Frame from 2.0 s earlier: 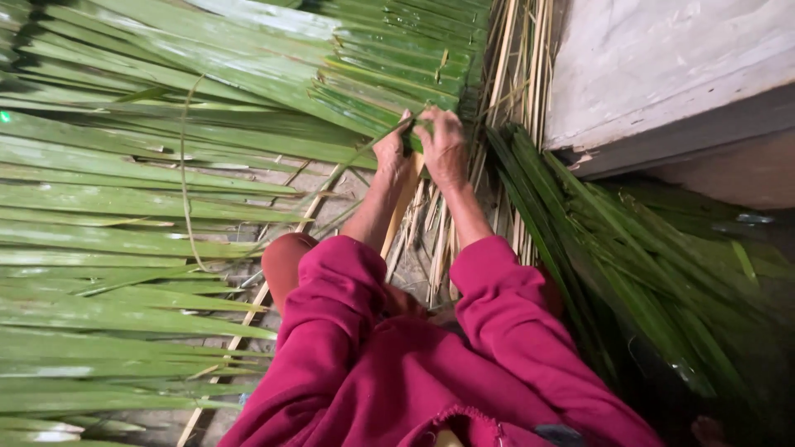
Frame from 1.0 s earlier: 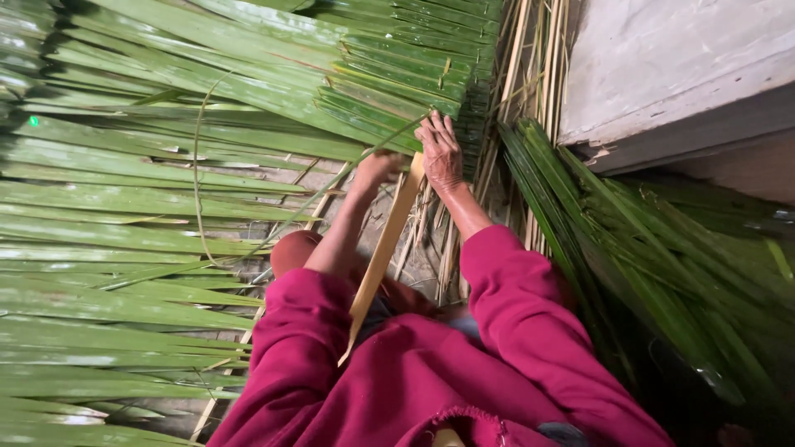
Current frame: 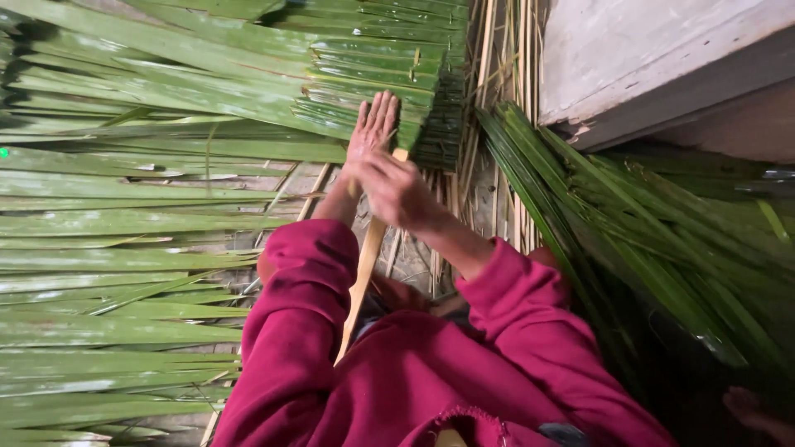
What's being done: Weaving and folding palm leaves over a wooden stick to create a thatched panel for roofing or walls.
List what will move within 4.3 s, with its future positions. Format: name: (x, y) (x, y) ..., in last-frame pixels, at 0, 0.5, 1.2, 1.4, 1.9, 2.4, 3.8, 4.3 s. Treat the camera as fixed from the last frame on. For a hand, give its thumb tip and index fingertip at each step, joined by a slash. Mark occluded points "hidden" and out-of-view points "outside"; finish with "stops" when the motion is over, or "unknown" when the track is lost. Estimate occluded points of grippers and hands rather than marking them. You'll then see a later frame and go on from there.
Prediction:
thin stitching strip: (325, 195) (418, 18) (398, 6) (404, 21) (407, 38) (407, 47) (405, 52) (405, 53)
right hand: (357, 175)/(344, 173) (501, 8)/outside (405, 63)/(398, 67) (435, 83)/(438, 78) (391, 132)/(397, 136) (389, 137)/(391, 131) (371, 149)/(377, 130) (380, 145)/(384, 139)

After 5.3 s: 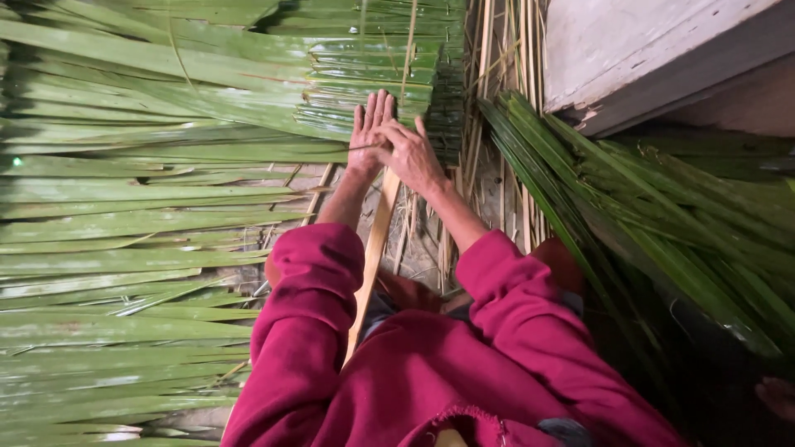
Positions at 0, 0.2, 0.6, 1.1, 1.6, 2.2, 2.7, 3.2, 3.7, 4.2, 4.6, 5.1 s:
thin stitching strip: (410, 43) (405, 42) (406, 43) (405, 60) (406, 78) (365, 29) (375, 137) (372, 135) (374, 142) (221, 242) (168, 149) (138, 227)
right hand: (370, 152)/(372, 131) (387, 142)/(388, 136) (376, 155)/(378, 131) (385, 146)/(389, 141) (386, 146)/(388, 144) (367, 175)/(370, 136) (372, 170)/(369, 137) (373, 155)/(373, 131) (375, 155)/(373, 138) (373, 163)/(375, 156) (381, 165)/(376, 165) (370, 179)/(367, 129)

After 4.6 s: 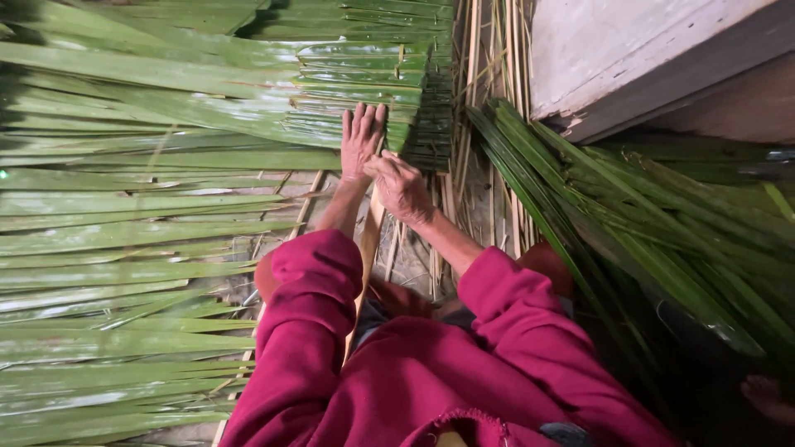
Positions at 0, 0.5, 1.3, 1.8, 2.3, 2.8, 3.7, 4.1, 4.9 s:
wooden stick: (371, 233) (371, 233) (371, 233) (371, 233) (371, 233) (368, 234) (369, 224) (372, 216) (382, 176)
stitched palm leaf panel: (339, 91) (340, 84) (338, 89) (342, 91) (337, 94) (329, 93) (343, 91) (371, 96) (371, 96)
thin stitching strip: (155, 155) (125, 233) (347, 153) (303, 166) (297, 170) (284, 259) stops
left hand: (381, 134)/(385, 106) (387, 131)/(386, 101) (380, 124)/(386, 102) (384, 127)/(387, 105) (383, 129)/(385, 105) (354, 134)/(368, 100) (353, 130)/(363, 100) (361, 163)/(351, 132) (389, 187)/(383, 173)
right hand: (371, 168)/(366, 168) (360, 182)/(356, 133) (368, 174)/(371, 162) (365, 190)/(366, 191) (365, 193)/(365, 190) (382, 172)/(392, 160) (380, 174)/(387, 159) (523, 159)/(534, 143) (538, 169)/(553, 144)

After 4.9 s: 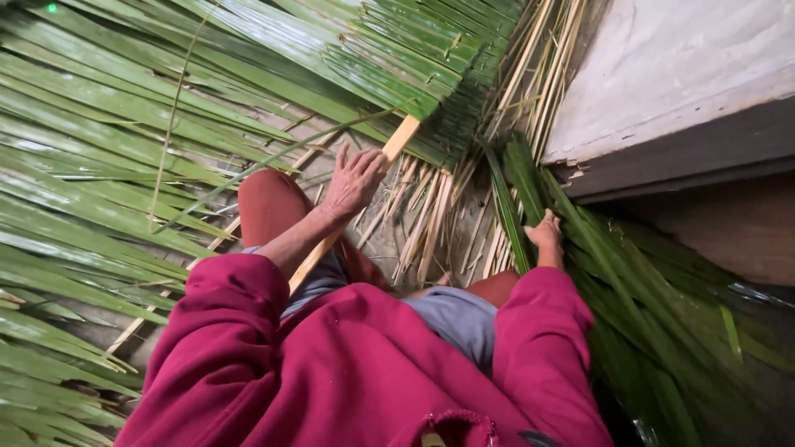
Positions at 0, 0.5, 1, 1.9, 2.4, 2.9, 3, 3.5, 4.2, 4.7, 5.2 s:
wooden stick: (383, 159) (393, 156) (403, 158) (393, 175) stops
long green palm leaf: (528, 192) (525, 207) (533, 210) (512, 237) (540, 287) (525, 232) (523, 231) (500, 231) (487, 237) (477, 245) (496, 240)
long green palm leaf: hidden hidden hidden hidden hidden hidden hidden (535, 188) (535, 188) (535, 188) (563, 221)
left hand: (384, 173)/(385, 157) (390, 171)/(391, 153) (417, 193)/(423, 176) (428, 222)/(432, 208) (427, 227)/(433, 214) (428, 225)/(433, 213) (432, 225)/(437, 211) (490, 196)/(492, 174) (467, 179)/(467, 176) (477, 189)/(469, 178) (510, 202)/(507, 190)
right hand: (525, 226)/(548, 210) (526, 234)/(543, 220) (526, 224)/(544, 208) (499, 239)/(508, 244) (496, 237)/(509, 242) (499, 218)/(531, 213) (509, 220)/(523, 214) (492, 225)/(499, 196) (478, 226)/(493, 206) (485, 216)/(487, 207) (553, 238)/(568, 230)

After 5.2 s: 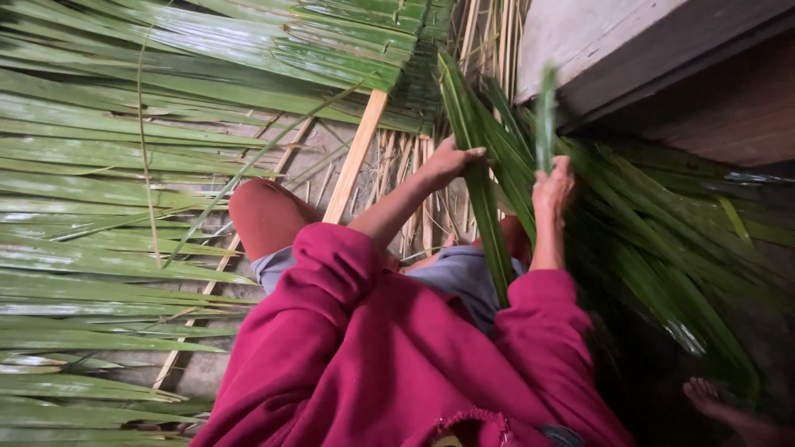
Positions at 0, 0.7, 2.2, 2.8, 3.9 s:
long green palm leaf: (482, 192) (487, 186) (484, 211) (473, 201) (488, 175)
long green palm leaf: (545, 155) (507, 161) (489, 189) (476, 185) (487, 162)
left hand: (487, 151)/(481, 139) (472, 130)/(475, 139) (446, 158)/(444, 157) (416, 150)/(415, 151) (357, 121)/(353, 124)
right hand: (539, 174)/(553, 162) (504, 170)/(513, 131) (480, 188)/(473, 154) (454, 169)/(440, 139) (385, 132)/(371, 106)

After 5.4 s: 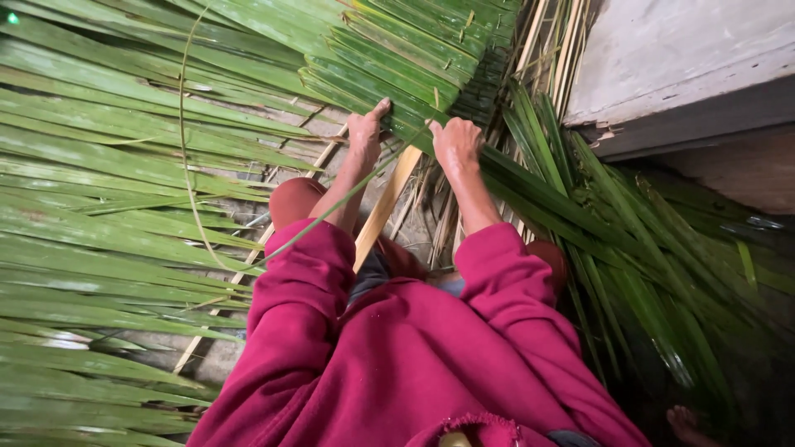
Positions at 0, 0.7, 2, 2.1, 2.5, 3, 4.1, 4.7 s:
wooden stick: (388, 201) (388, 201) (400, 195) (400, 193) (405, 187) (403, 195) (418, 195) (430, 174)
stitched palm leaf panel: (391, 52) (391, 52) (408, 51) (408, 48) (413, 38) (410, 27) (433, 9) (434, 8)
long green palm leaf: (503, 184) (505, 191) (500, 195) (501, 193) (489, 191) (430, 118) (415, 88) (397, 92)
long green palm leaf: (507, 171) (509, 179) (505, 184) (506, 182) (494, 181) (430, 102) (420, 72) (403, 73)
left hand: (388, 101)/(380, 106) (391, 101)/(383, 107) (415, 117)/(408, 119) (420, 116)/(410, 119) (420, 108)/(412, 116) (431, 103)/(400, 127) (401, 45)/(385, 66) (384, 62)/(382, 83)
right hand: (432, 126)/(446, 140) (427, 118)/(448, 134) (430, 121)/(437, 137) (428, 117)/(437, 134) (429, 107)/(440, 121) (439, 98)/(442, 105) (462, 82)/(466, 91) (471, 124)/(437, 128)

